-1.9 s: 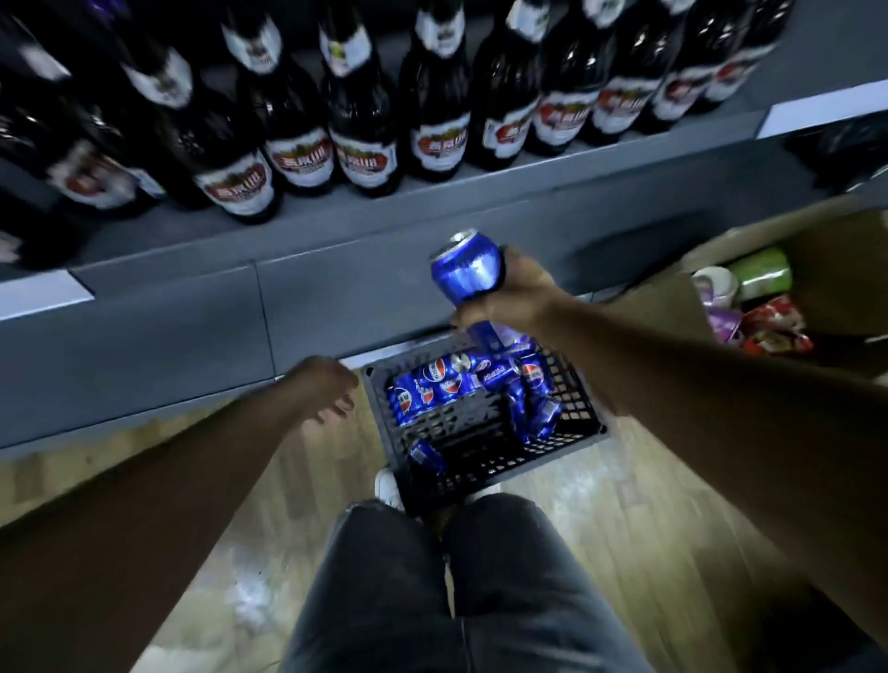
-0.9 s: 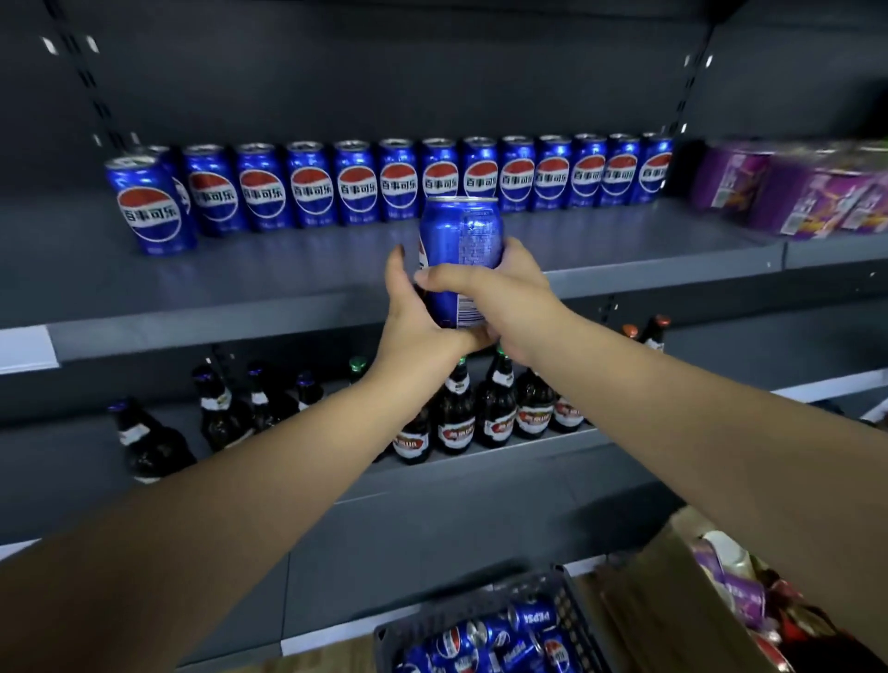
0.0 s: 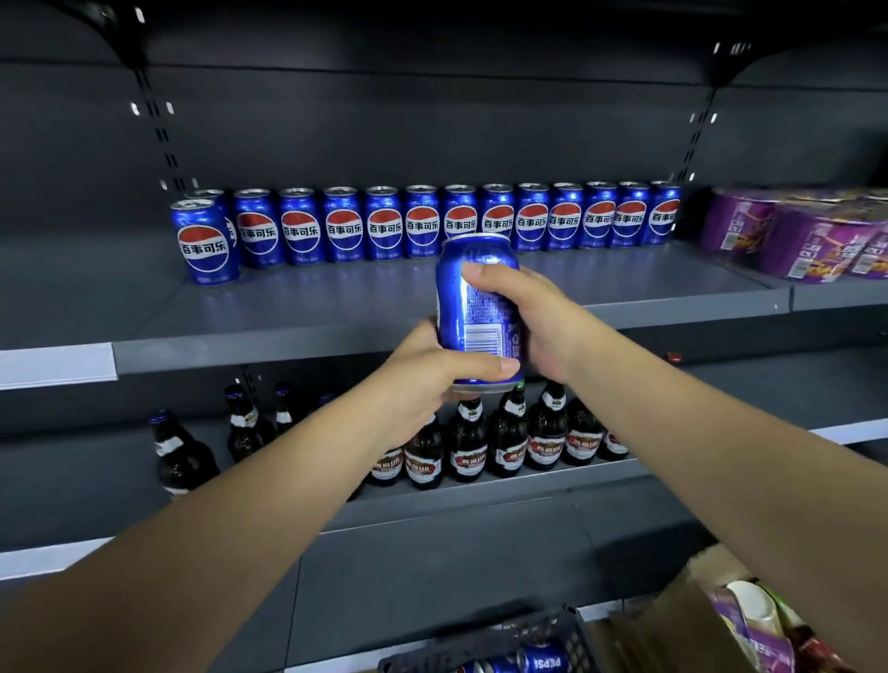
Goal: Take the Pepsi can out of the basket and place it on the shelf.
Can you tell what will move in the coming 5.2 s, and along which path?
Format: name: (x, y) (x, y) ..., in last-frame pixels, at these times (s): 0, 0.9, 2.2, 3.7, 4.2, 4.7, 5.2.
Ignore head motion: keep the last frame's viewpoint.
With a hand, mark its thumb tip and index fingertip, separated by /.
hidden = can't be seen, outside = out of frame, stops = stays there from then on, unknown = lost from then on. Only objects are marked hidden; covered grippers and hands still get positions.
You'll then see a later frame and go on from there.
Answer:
blue Pepsi can: (479, 311) (477, 323) (447, 340) (417, 309) (335, 282) (260, 248) (248, 251)
left hand: (517, 380)/(503, 326) (518, 390)/(508, 356) (477, 378)/(475, 346) (436, 377)/(393, 324) (288, 330)/(307, 315) (223, 284)/(233, 273) (221, 268)/(217, 272)
right hand: (454, 273)/(450, 276) (480, 254)/(455, 265) (417, 291)/(413, 289) (397, 344)/(411, 327) (309, 313)/(328, 294) (232, 270)/(261, 261) (226, 278)/(252, 260)

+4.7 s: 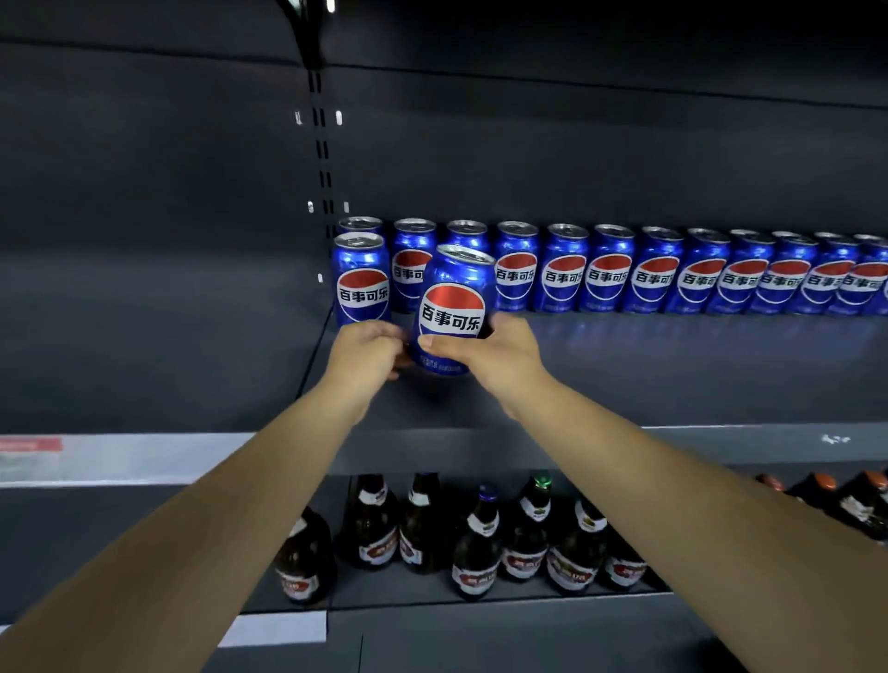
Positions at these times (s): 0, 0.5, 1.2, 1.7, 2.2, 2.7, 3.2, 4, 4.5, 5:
blue Pepsi can: (452, 309) (419, 304) (416, 292) (417, 290) stops
left hand: (394, 348)/(413, 338) (381, 321)/(379, 327) (370, 330)/(379, 334) (370, 317)/(379, 332) (368, 315)/(377, 331) (366, 315)/(377, 332) (364, 312)/(362, 316) (382, 322)/(340, 299) (375, 321)/(340, 297) (375, 319)/(328, 290)
right hand: (420, 338)/(445, 324) (392, 337)/(418, 313) (418, 346)/(437, 347) (426, 358)/(416, 342) (424, 354)/(415, 327) (420, 352)/(434, 323) (419, 347)/(445, 301) (401, 326)/(444, 312) (407, 327)/(442, 311) (401, 334)/(440, 312)

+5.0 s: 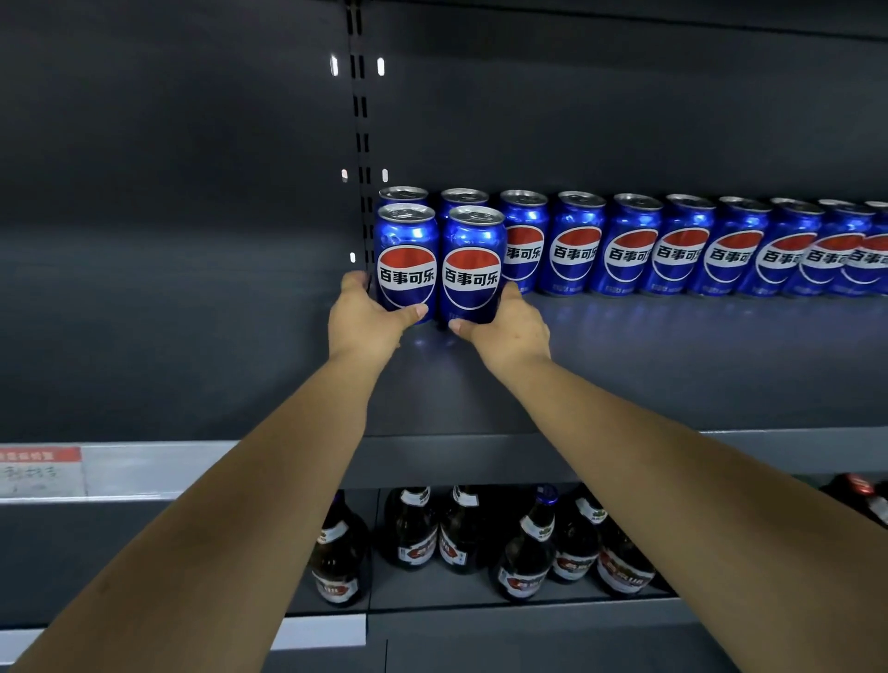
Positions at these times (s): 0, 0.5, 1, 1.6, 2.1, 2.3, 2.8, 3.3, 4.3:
left hand: (423, 303)/(367, 270) (418, 310)/(409, 290) (523, 367)/(532, 339) (672, 513)/(689, 477) (678, 648)/(669, 606) outside/(635, 634) outside outside outside
right hand: (451, 320)/(492, 295) (460, 335)/(492, 317) (578, 387)/(582, 338) (725, 534)/(707, 475) (733, 650)/(717, 605) (722, 661)/(710, 625) outside outside outside

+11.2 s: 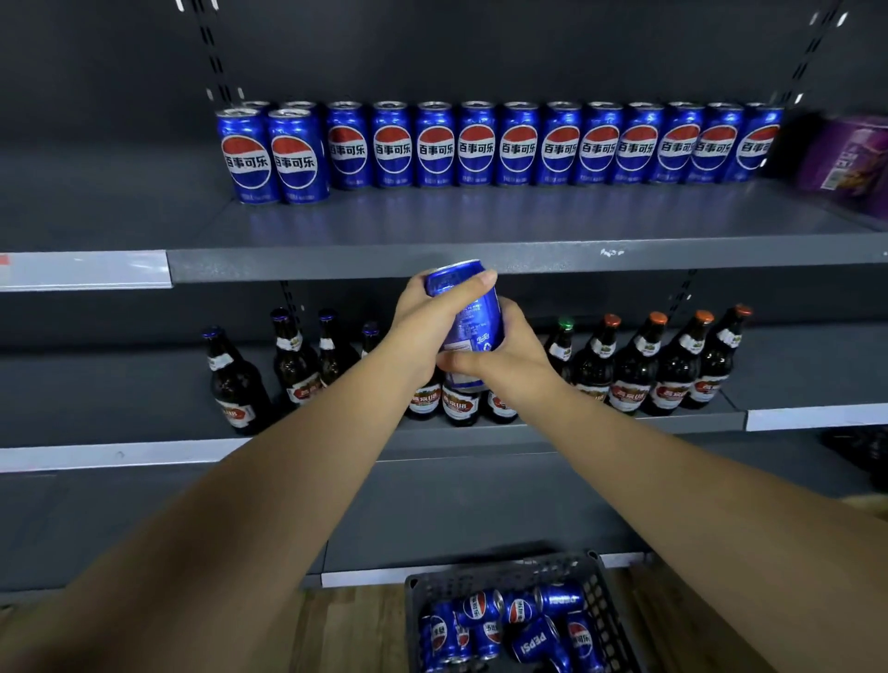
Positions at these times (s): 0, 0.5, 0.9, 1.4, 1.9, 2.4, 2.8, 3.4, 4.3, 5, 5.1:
blue Pepsi can: (465, 323) (470, 297) (449, 296) (458, 296) (446, 296) (452, 289) (443, 251) (367, 162) (364, 160) (354, 156) (351, 156)
left hand: (490, 274)/(465, 273) (482, 237)/(465, 243) (464, 236)/(449, 240) (472, 215)/(461, 235) (453, 214)/(440, 242) (456, 218)/(449, 246) (446, 171)/(418, 198) (324, 174)/(331, 172) (327, 186)/(335, 191) stops

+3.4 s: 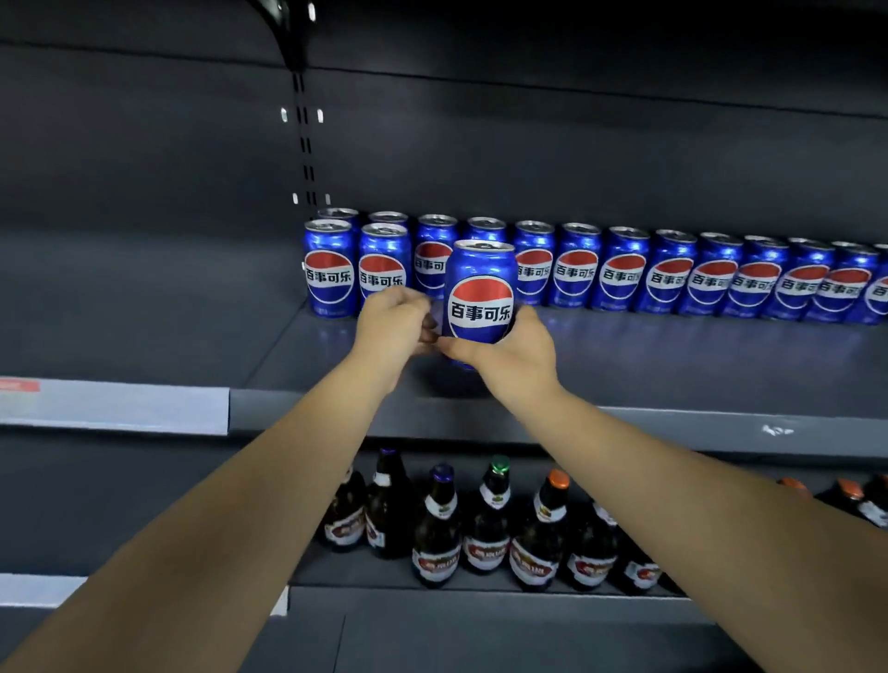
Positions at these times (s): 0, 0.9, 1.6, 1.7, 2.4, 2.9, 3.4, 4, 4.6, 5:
blue Pepsi can: (479, 300) (451, 276) (443, 274) (439, 274) (433, 275) (433, 275) (433, 275) hidden hidden hidden
left hand: (422, 305)/(434, 306) (413, 307)/(422, 313) (407, 308)/(420, 314) (406, 308)/(418, 314) (422, 301)/(437, 308) (514, 420)/(538, 427) (558, 625)/(581, 641) outside outside outside
right hand: (438, 341)/(488, 312) (417, 310)/(468, 287) (438, 296)/(461, 284) (434, 295)/(457, 286) (450, 298)/(476, 295) (523, 413)/(525, 419) (604, 652)/(598, 635) outside outside outside

